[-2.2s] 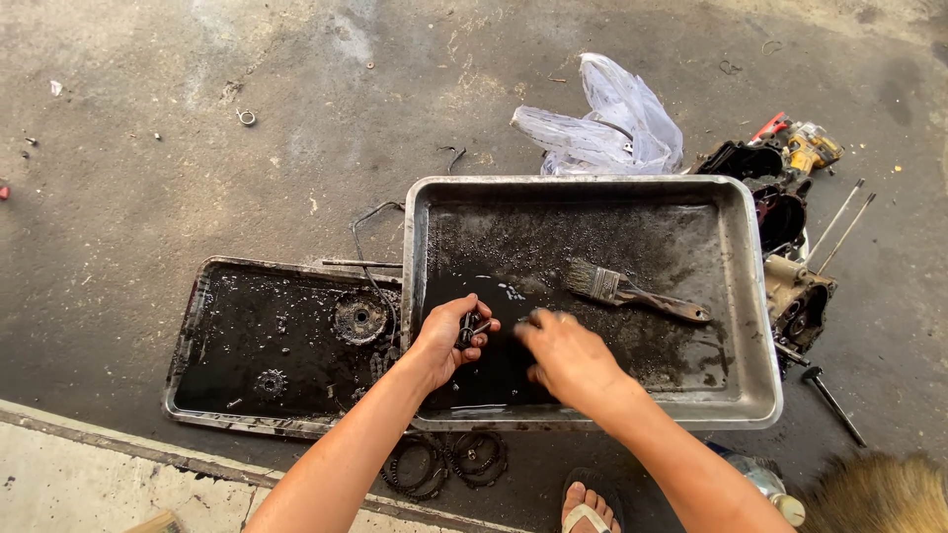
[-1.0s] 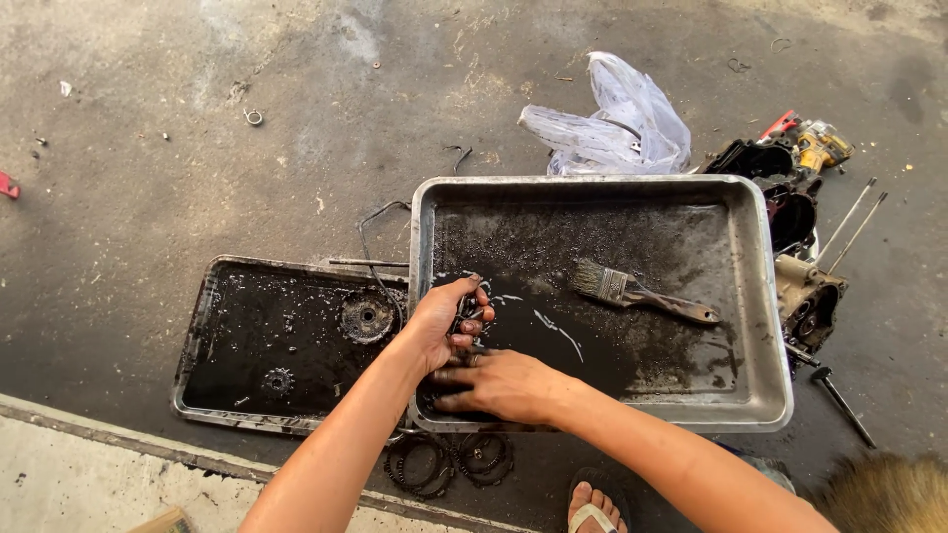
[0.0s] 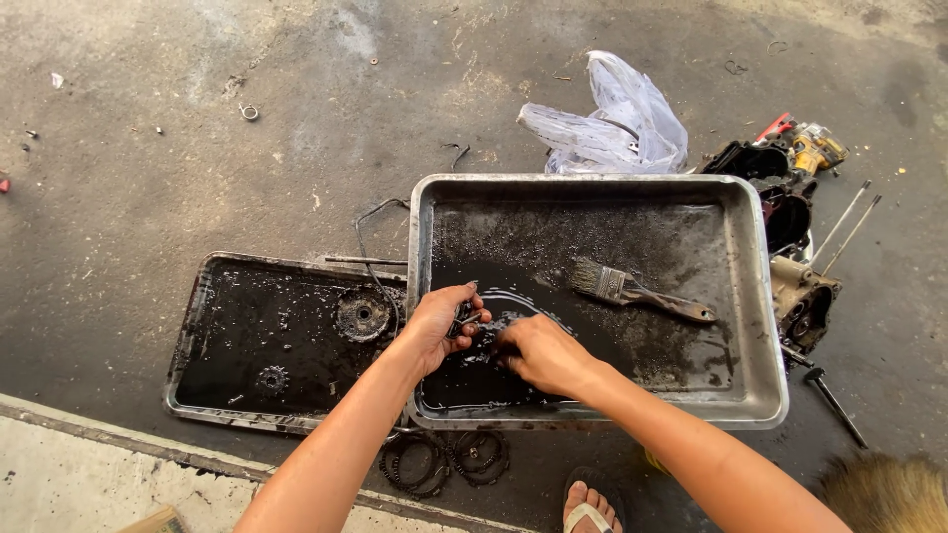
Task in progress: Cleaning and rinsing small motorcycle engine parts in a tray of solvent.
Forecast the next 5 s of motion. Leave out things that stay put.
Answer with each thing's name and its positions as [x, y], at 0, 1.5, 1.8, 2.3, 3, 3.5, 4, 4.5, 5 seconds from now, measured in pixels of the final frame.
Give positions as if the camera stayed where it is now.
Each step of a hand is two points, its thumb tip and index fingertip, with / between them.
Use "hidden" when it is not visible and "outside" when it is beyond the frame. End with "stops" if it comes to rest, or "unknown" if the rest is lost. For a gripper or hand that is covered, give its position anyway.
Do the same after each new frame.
handful of small metal bolts and nuts: [464, 318] [467, 311] [467, 318] [471, 332] [466, 332] [477, 339] [472, 332] [476, 337] [468, 333]
left hand: [471, 283]/[476, 302] [474, 274]/[479, 298] [476, 282]/[481, 304] [480, 296]/[488, 318] [473, 291]/[482, 314] [490, 301]/[496, 325] [488, 295]/[490, 317] [491, 298]/[495, 322] [486, 297]/[487, 322]
right hand: [511, 360]/[504, 356] [512, 377]/[510, 386] [508, 377]/[507, 370] [547, 370]/[515, 354] [542, 381]/[540, 375] [546, 383]/[526, 363] [538, 373]/[527, 369] [516, 345]/[508, 323] [548, 360]/[532, 358]

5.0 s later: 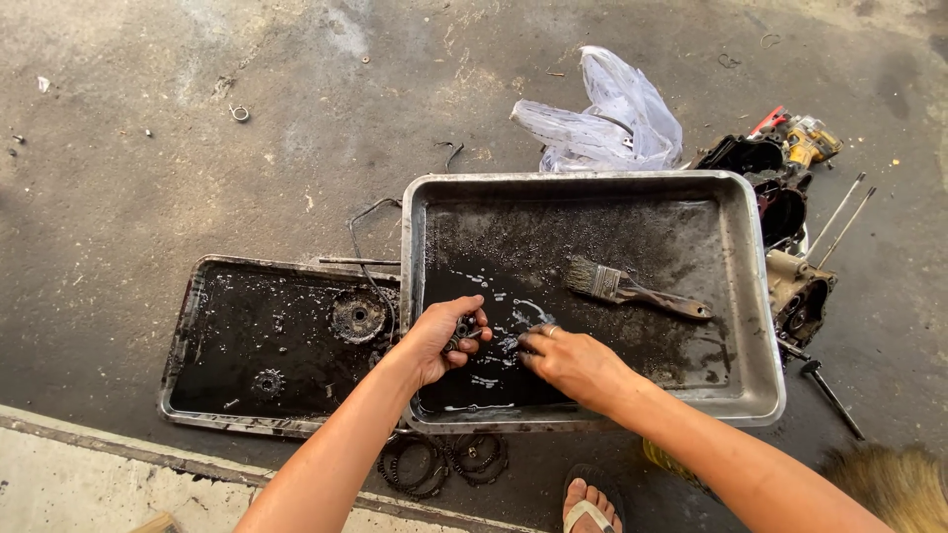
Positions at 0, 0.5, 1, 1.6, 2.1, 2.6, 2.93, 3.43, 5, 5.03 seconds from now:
handful of small metal bolts and nuts: [462, 332] [465, 327] [456, 306] [452, 309] [452, 310] [456, 294] [448, 287] [445, 284] hidden hidden
plastic bottle of yellow solvent: [667, 460] [667, 460] [667, 460] [667, 460] [667, 460] [667, 460] hidden hidden outside outside
left hand: [480, 294]/[481, 320] [471, 282]/[480, 312] [469, 266]/[472, 292] [467, 270]/[468, 294] [468, 270]/[468, 294] [469, 257]/[470, 281] [461, 247]/[463, 270] [456, 245]/[460, 268] [463, 279]/[477, 291] [461, 280]/[474, 292]
right hand: [543, 356]/[527, 354] [510, 332]/[507, 301] [449, 393]/[437, 381] [585, 395]/[563, 393] [620, 390]/[593, 346] [483, 408]/[453, 376] [450, 404]/[431, 398] [453, 330]/[449, 297] [690, 488]/[695, 455] [690, 488]/[695, 455]

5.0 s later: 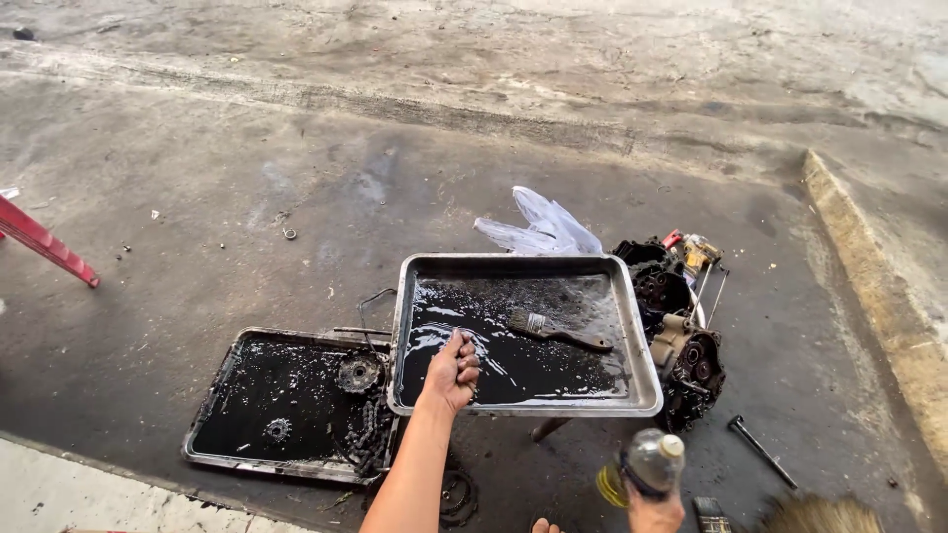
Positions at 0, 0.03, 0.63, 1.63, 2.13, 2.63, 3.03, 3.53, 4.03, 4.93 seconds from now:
plastic bottle of yellow solvent: [644, 466] [650, 463] [636, 439] [630, 370] [619, 349] [612, 346] [603, 352] [602, 351] [572, 350] [586, 347]
left hand: [454, 330]/[463, 338] [452, 331]/[461, 339] [462, 333]/[475, 334] [468, 331]/[481, 331] [468, 330]/[482, 330] [473, 330]/[487, 330] [475, 331]/[491, 331] [474, 332]/[494, 333] [478, 334]/[494, 350] [506, 338]/[509, 349]
right hand: [644, 516]/[649, 492] [644, 516]/[649, 492] [643, 395]/[609, 353] [632, 374]/[613, 352] [634, 366]/[617, 345] [635, 370]/[618, 346] [628, 376]/[608, 360] [624, 379]/[603, 350] [606, 381]/[583, 365] [621, 381]/[599, 359]

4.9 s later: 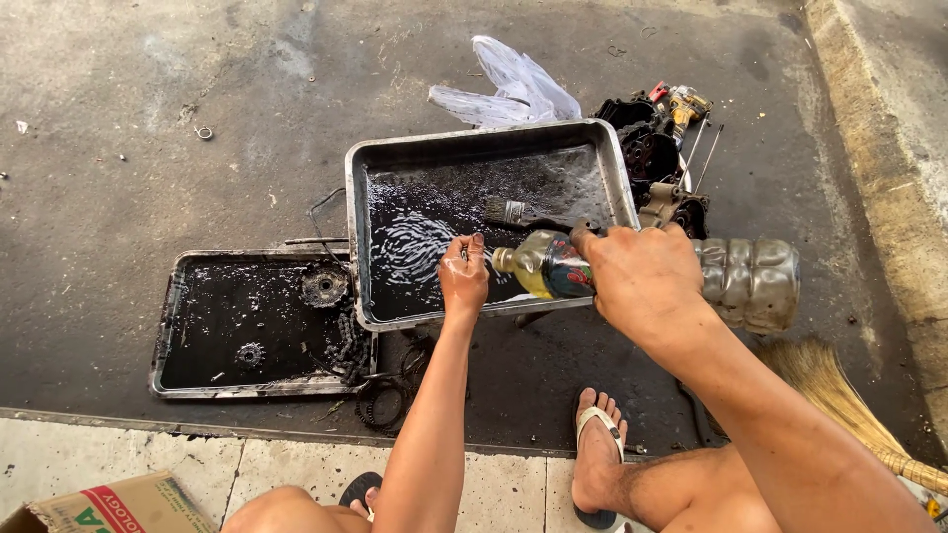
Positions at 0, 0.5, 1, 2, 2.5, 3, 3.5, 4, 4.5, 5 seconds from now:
handful of small metal bolts and nuts: [467, 255] [459, 259] [451, 263] [452, 266] [452, 267] [449, 262] [452, 263] [455, 271] stops
plastic bottle of yellow solvent: [647, 275] [645, 277] [644, 289] [645, 284] [641, 285] [645, 287] [649, 285] [639, 288] [645, 286] [640, 298]
left hand: [481, 235]/[487, 246] [473, 236]/[479, 240] [429, 232]/[447, 244] [427, 232]/[445, 240] [426, 236]/[439, 241] [422, 236]/[433, 242] [413, 232]/[441, 234] [428, 232]/[444, 238] [433, 244]/[451, 220] [430, 242]/[441, 255]
right hand: [616, 269]/[590, 247] [610, 271]/[581, 247] [605, 285]/[579, 263] [612, 283]/[585, 251] [608, 282]/[581, 251] [608, 287]/[582, 257] [611, 290]/[588, 252] [602, 300]/[581, 252] [612, 287]/[587, 248] [600, 306]/[582, 265]

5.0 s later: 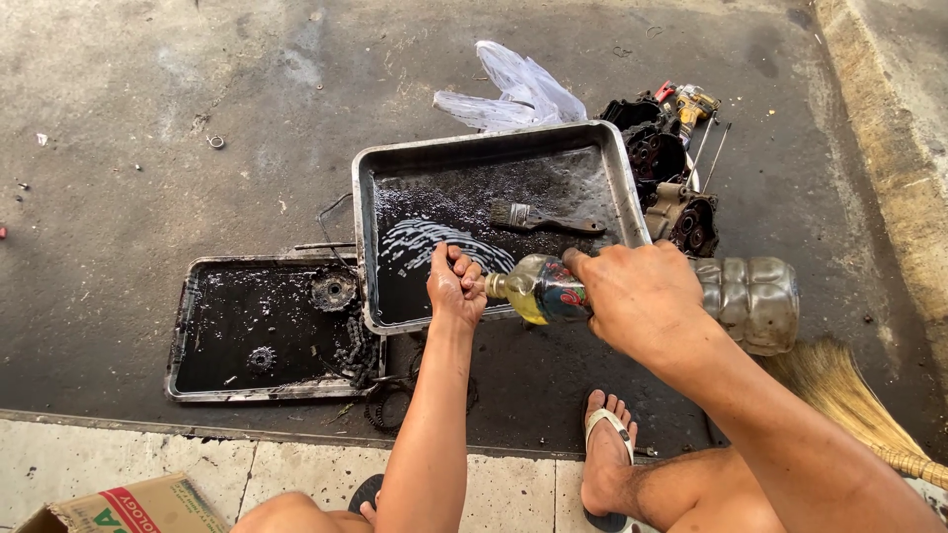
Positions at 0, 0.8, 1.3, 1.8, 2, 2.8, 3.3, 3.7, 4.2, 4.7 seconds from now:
plastic bottle of yellow solvent: [644, 298] [647, 296] [646, 299] [653, 299] [659, 302] [655, 302] [631, 242] [716, 221] [739, 220] [690, 217]
left hand: [436, 243]/[447, 256] [446, 241]/[452, 245] [432, 254]/[439, 263] [436, 246]/[454, 235] [438, 244]/[456, 224] [450, 241]/[469, 232] [445, 195]/[459, 234] [514, 196]/[499, 228] [483, 241]/[469, 251] [487, 258]/[469, 260]
right hand: [604, 305]/[586, 265] [611, 299]/[584, 261] [609, 307]/[585, 262] [613, 313]/[594, 263] [621, 312]/[602, 264] [621, 318]/[607, 272] [621, 269]/[628, 210] [682, 247]/[713, 200] [703, 232]/[739, 194] [655, 241]/[691, 180]

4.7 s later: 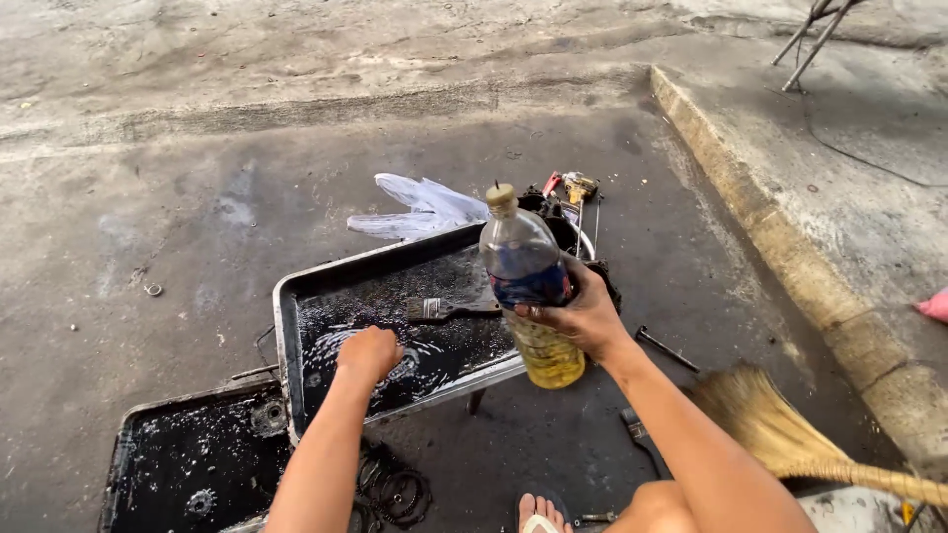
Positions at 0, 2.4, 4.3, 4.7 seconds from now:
plastic bottle of yellow solvent: [532, 290] [453, 338] [401, 433] [401, 433]
round toothed metal clutch hub: [271, 416] [271, 416] [244, 398] [106, 407]
left hand: [398, 351]/[382, 357] outside [261, 414]/[223, 388] [154, 429]/[78, 395]
right hand: [506, 316]/[528, 259] [450, 374]/[434, 347] [401, 468]/[399, 469] [494, 322]/[487, 296]

